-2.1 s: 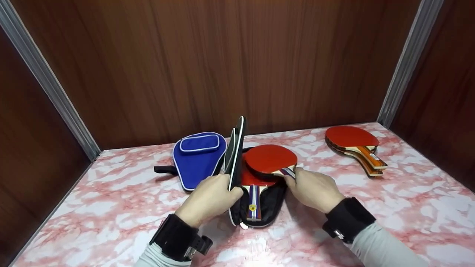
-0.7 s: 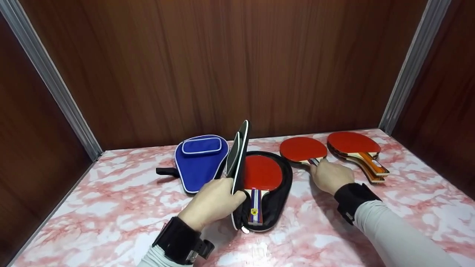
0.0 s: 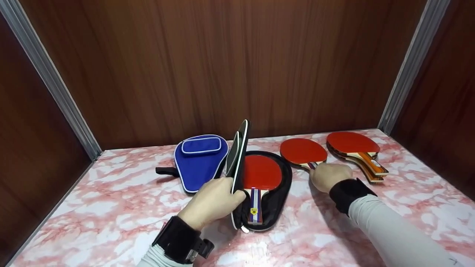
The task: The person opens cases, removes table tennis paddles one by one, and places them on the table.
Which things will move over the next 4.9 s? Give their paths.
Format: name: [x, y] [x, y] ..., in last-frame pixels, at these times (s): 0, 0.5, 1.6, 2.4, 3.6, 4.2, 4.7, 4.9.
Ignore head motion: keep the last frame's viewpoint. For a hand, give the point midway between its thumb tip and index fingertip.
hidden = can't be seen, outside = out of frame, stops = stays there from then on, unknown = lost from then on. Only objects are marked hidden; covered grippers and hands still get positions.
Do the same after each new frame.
right hand: [320, 175] [320, 177] [278, 178] [258, 197] [257, 202] stops

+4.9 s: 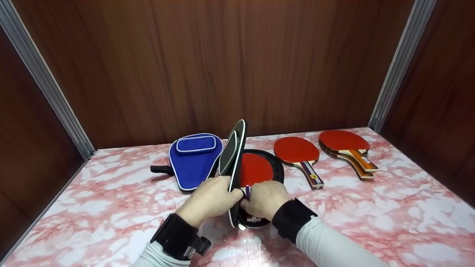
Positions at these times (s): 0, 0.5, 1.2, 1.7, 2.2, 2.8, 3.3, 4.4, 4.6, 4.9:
red paddle with striped handle: [253, 174] [253, 173] [254, 171] [257, 167] [262, 160] [290, 141] [297, 145] stops
right hand: [253, 199] [255, 199] [262, 198] [271, 187] [282, 177] [308, 161] [314, 164] [316, 171] stops

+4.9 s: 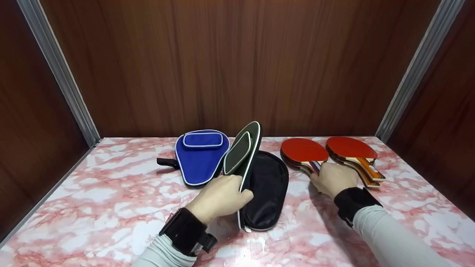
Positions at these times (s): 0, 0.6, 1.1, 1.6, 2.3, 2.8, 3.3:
green paddle case: [252, 178] [255, 178] [260, 177] [263, 184] [265, 186] [261, 178] [254, 162]
left hand: [247, 193] [256, 191] [266, 194] [274, 198] [282, 221] [275, 211] [269, 187]
right hand: [322, 177] [323, 166] [320, 162] [320, 160] [316, 160] stops

